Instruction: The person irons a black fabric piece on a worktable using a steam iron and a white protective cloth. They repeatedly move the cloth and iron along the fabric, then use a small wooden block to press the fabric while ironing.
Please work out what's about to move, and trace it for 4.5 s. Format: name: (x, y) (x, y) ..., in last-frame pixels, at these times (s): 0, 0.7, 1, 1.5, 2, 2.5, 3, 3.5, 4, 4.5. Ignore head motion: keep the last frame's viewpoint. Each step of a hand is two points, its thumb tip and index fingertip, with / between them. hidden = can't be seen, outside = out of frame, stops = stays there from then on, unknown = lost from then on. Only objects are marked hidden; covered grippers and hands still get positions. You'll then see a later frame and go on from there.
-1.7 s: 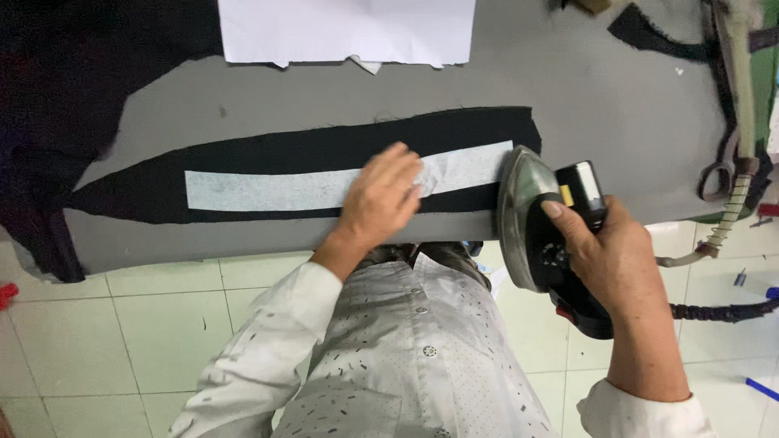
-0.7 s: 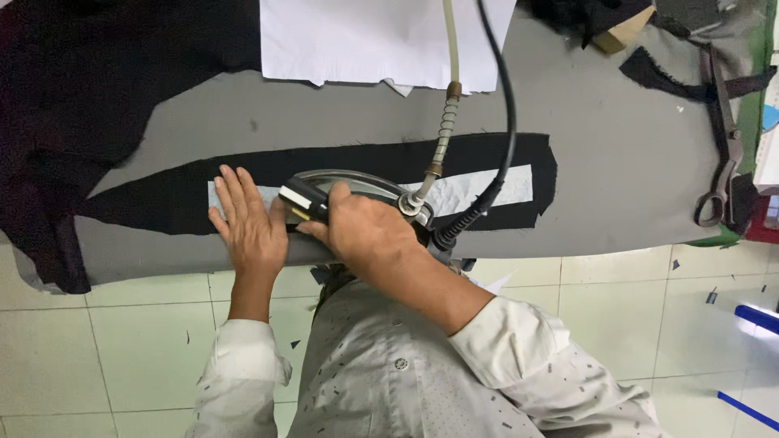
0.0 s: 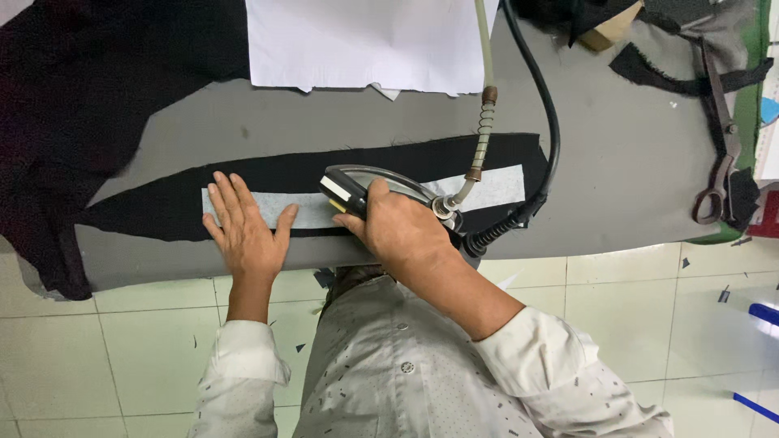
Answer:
steam iron: (396, 209) (446, 208) (467, 207) (490, 196) (503, 194) (499, 204) (493, 207) (499, 205) (577, 202) (642, 193)
wooden block: (611, 27) (611, 27) (611, 27) (611, 27) (611, 27) (474, 120) (353, 202) (377, 210) (420, 205) (510, 191)
black fabric scrap: (566, 15) (566, 15) (566, 15) (566, 15) outside (621, 3) stops
left hand: (294, 208)/(234, 176) (297, 208)/(236, 177) (298, 208)/(236, 176) (293, 197)/(239, 171) outside outside/(542, 9) (355, 228)/(341, 175) (365, 234)/(377, 213) (408, 226)/(427, 202) (497, 221)/(514, 192)
right hand: (341, 219)/(378, 209) (416, 223)/(440, 206) (442, 220)/(465, 203) (473, 208)/(494, 195) (463, 205)/(492, 198) (473, 210)/(498, 198) (475, 208)/(495, 193) (482, 205)/(505, 190) (560, 193)/(597, 193) (641, 179)/(671, 172)

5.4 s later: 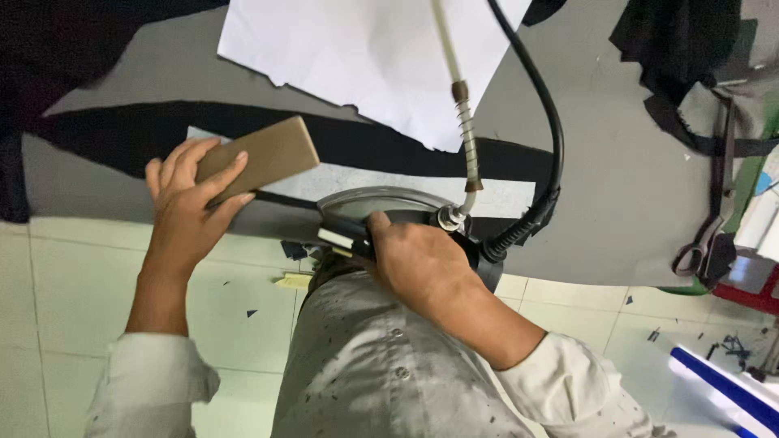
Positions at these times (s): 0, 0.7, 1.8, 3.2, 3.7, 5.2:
steam iron: (396, 235) (395, 222) (479, 242) (430, 201) (432, 201) (530, 213)
wooden block: (256, 158) (284, 173) (330, 200) (287, 184) (287, 186) (388, 198)
left hand: (250, 195)/(247, 158) (282, 199)/(265, 149) (325, 224)/(322, 179) (289, 212)/(272, 154) (287, 218)/(275, 156) (377, 223)/(381, 166)
right hand: (377, 251)/(379, 232) (378, 258)/(382, 237) (457, 284)/(467, 248) (393, 231)/(421, 215) (392, 231)/(420, 214) (520, 243)/(532, 217)

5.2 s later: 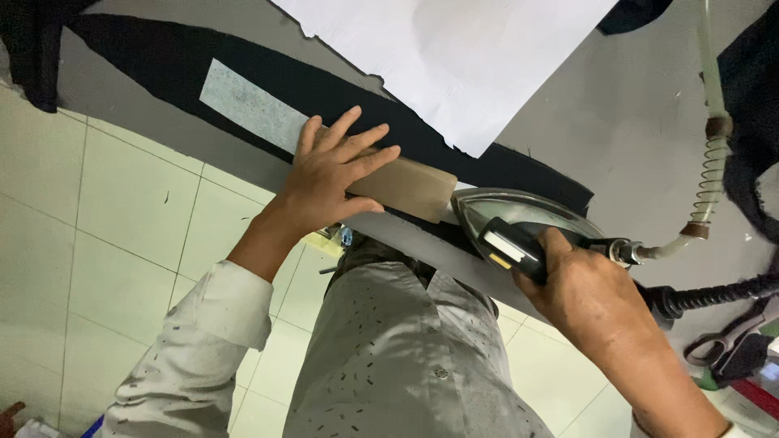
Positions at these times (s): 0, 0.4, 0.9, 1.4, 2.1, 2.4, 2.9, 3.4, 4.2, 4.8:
steam iron: (542, 246) (564, 252) (589, 260) (620, 267) outside (769, 202) (753, 213) stops
wooden block: (399, 185) (419, 193) (447, 200) (476, 212) (529, 225) (545, 229) (561, 247) (540, 234) (293, 127) (397, 177)
left hand: (379, 207)/(397, 149) (397, 215)/(418, 157) (426, 223)/(448, 166) (460, 237)/(482, 180) (505, 248)/(531, 192) (522, 250)/(548, 194) (540, 252)/(577, 199) (366, 193)/(337, 137) (217, 130)/(189, 91) (287, 124)/(254, 61)
right hand: (520, 274)/(544, 250) (547, 282)/(572, 256) (572, 284)/(603, 266) (604, 276)/(646, 264) outside outside (554, 271)/(595, 237) (484, 254)/(508, 181) (240, 149)/(235, 85) (357, 188)/(363, 137)

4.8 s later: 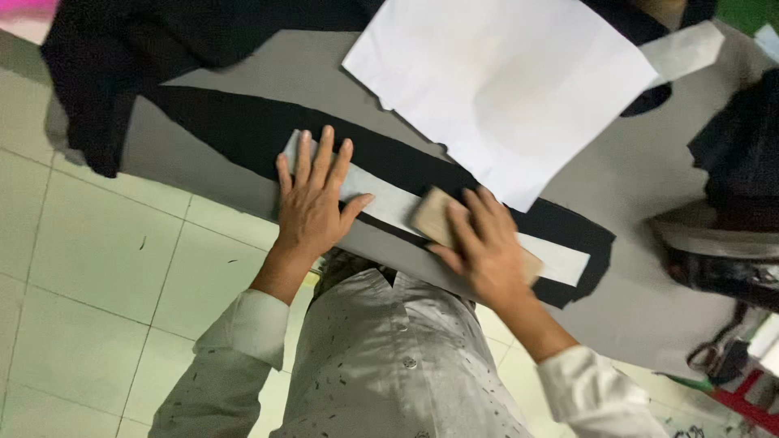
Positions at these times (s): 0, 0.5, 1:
wooden block: (475, 237) (554, 258) (594, 155)
large white sheet: (497, 83) (496, 80) (408, 52)
left hand: (367, 192)/(342, 139) (457, 131)/(481, 119) (340, 50)/(356, 26)
right hand: (431, 246)/(445, 204) (502, 269)/(519, 228) (537, 176)/(563, 116)

